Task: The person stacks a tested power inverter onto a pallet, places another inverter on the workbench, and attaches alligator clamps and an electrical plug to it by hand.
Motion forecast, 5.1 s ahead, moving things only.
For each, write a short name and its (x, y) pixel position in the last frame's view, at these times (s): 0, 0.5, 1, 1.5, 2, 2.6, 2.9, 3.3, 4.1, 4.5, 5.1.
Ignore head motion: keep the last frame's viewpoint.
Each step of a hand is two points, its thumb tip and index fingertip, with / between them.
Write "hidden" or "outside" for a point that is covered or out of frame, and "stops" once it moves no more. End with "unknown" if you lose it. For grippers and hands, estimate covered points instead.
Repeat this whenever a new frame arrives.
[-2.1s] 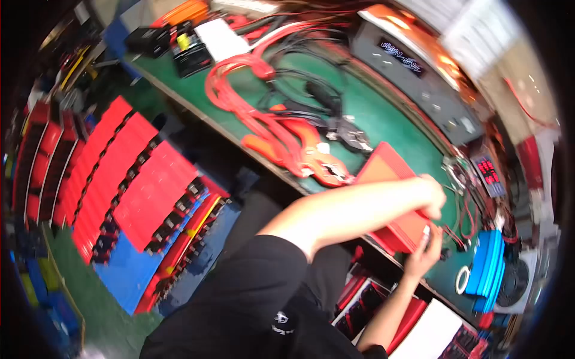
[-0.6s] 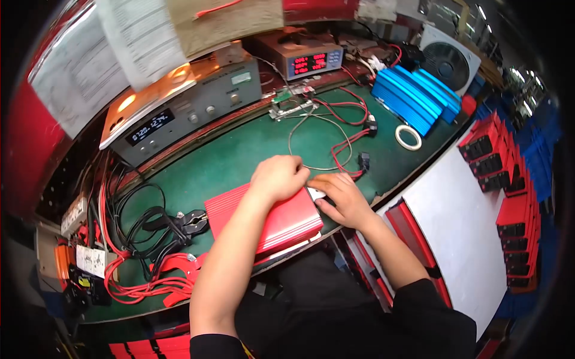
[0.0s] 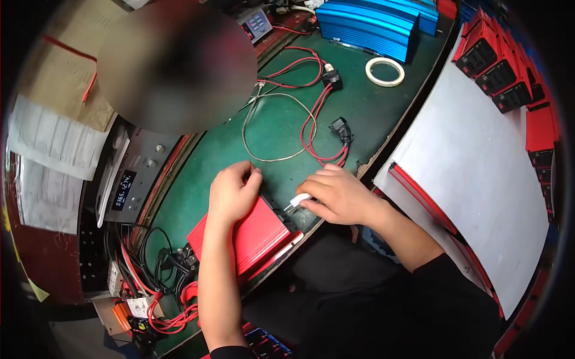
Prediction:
white electrical plug: (299, 201) (297, 210) (290, 213) (292, 210) (292, 210) (298, 205) (307, 194) (302, 196) (298, 199) stops
right hand: (303, 206)/(303, 196) (303, 217)/(297, 205) (291, 216)/(289, 207) (293, 206)/(296, 203) (293, 204)/(296, 202) (300, 191)/(309, 195) (310, 176)/(314, 185) (305, 180)/(308, 187) (302, 184)/(305, 189) stops

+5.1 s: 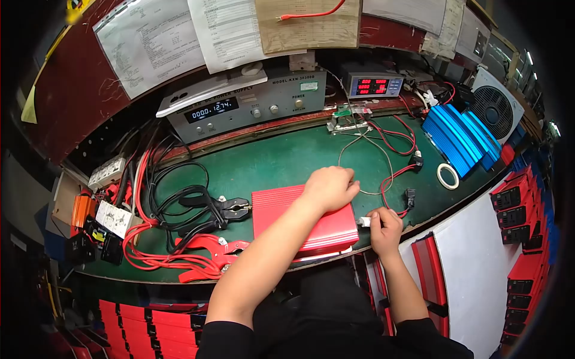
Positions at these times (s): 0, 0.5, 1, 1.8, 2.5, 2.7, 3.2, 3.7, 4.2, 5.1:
black alligator clamp: (225, 210) (225, 210) (225, 210) (225, 210) (224, 210) (225, 210) (224, 210) (221, 210) (216, 191) (216, 192)
left hand: (357, 184)/(344, 186) (364, 262)/(368, 240) (193, 227)/(193, 223) (185, 232)/(201, 202) (203, 231)/(202, 189) (203, 230)/(202, 189) (204, 230)/(202, 190) (200, 234)/(200, 186) (194, 209)/(190, 182) (224, 279)/(198, 236)
right hand: (373, 213)/(371, 218) (371, 213)/(371, 214) (363, 214)/(364, 210) (362, 209)/(364, 185) (352, 202)/(351, 182) (350, 205)/(347, 187) (351, 213)/(347, 190) (350, 210)/(344, 190) stops

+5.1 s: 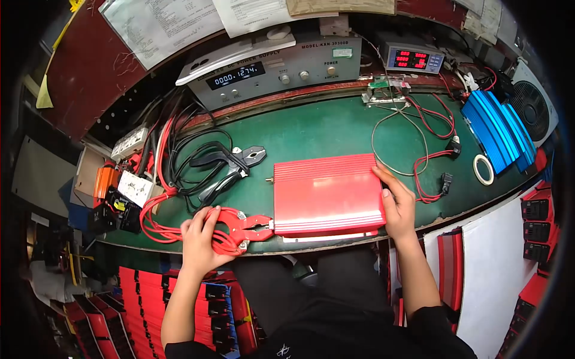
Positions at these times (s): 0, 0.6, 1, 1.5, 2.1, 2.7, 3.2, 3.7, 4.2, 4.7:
red power inverter: (328, 195) (328, 195) (328, 194) (326, 194) (278, 283) (233, 305) (227, 325) (216, 335) outside outside
red alligator clamp: (242, 229) (224, 230) stops
left hand: (240, 253)/(217, 208) (234, 263)/(209, 221) (362, 220)/(364, 153) (335, 228)/(349, 163) (231, 306)/(254, 276) (202, 320)/(211, 305) (212, 329)/(228, 309) (218, 336)/(190, 333) outside outside
right hand: (384, 190)/(376, 169) (383, 190)/(376, 169) (387, 180)/(383, 159) (385, 179)/(378, 168) (324, 295)/(335, 213) (250, 313)/(240, 277) (249, 352)/(212, 319) (227, 345)/(213, 303) (277, 247)/(276, 231) (276, 263)/(275, 254)

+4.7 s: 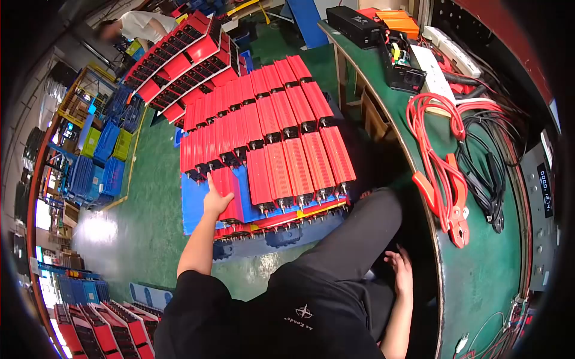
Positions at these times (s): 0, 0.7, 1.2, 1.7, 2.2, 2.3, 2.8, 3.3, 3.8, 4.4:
red power inverter: (228, 194) (244, 180) (267, 183) hidden hidden hidden hidden hidden hidden hidden
red power inverter: hidden hidden hidden hidden hidden hidden hidden hidden outside (459, 350)
left hand: (233, 193)/(204, 173) (233, 169)/(229, 169) (295, 178)/(295, 163) (395, 284)/(395, 281) (426, 243)/(431, 248) (427, 228)/(435, 239) (420, 230)/(427, 243) (426, 236)/(434, 249) (439, 240)/(443, 246) (434, 240)/(437, 241)
right hand: (397, 253)/(399, 244) (396, 259)/(392, 253) (389, 264)/(389, 255) (388, 317)/(394, 307) unknown

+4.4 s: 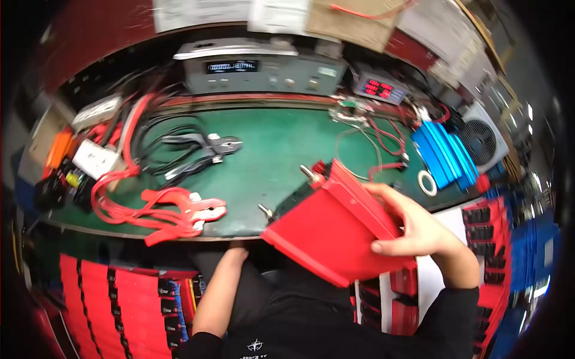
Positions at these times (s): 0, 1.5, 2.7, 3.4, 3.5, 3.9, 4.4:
red power inverter: (337, 226) (289, 184) (287, 184) (291, 185) (290, 186) (287, 185) (295, 187)
black alligator clamp: (216, 147) (216, 147) (215, 150) (212, 152) (208, 154) stops
left hand: (235, 212)/(241, 205) (253, 253)/(252, 248) (206, 157)/(190, 131) (198, 161)/(191, 137) (192, 161)/(190, 138) (196, 181)/(188, 138) (196, 174)/(187, 135)
right hand: (372, 249)/(357, 189) (333, 178)/(342, 150) (334, 179)/(329, 157) (338, 178)/(331, 161) (338, 178)/(330, 162) (337, 180)/(325, 168) (345, 180)/(335, 168)

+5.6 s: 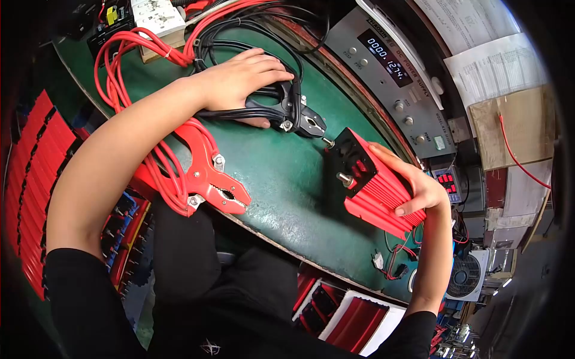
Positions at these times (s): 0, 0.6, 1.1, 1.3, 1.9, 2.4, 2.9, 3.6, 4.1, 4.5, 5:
red power inverter: (377, 184) (355, 196) (355, 206) (358, 207) stops
black alligator clamp: (296, 116) (297, 115) (296, 110) (289, 115) (291, 125) (288, 124) (289, 125) (286, 123) (285, 123) (285, 124) hidden
left hand: (264, 123)/(290, 74) (263, 123)/(290, 75) (262, 123)/(293, 70) (253, 125)/(286, 78) (253, 136)/(290, 89) (254, 136)/(291, 89) (255, 138)/(293, 89) (258, 99)/(285, 83) unknown
right hand: (398, 220)/(370, 149) (367, 237)/(357, 173) (335, 236)/(356, 177) (337, 237)/(359, 179) stops

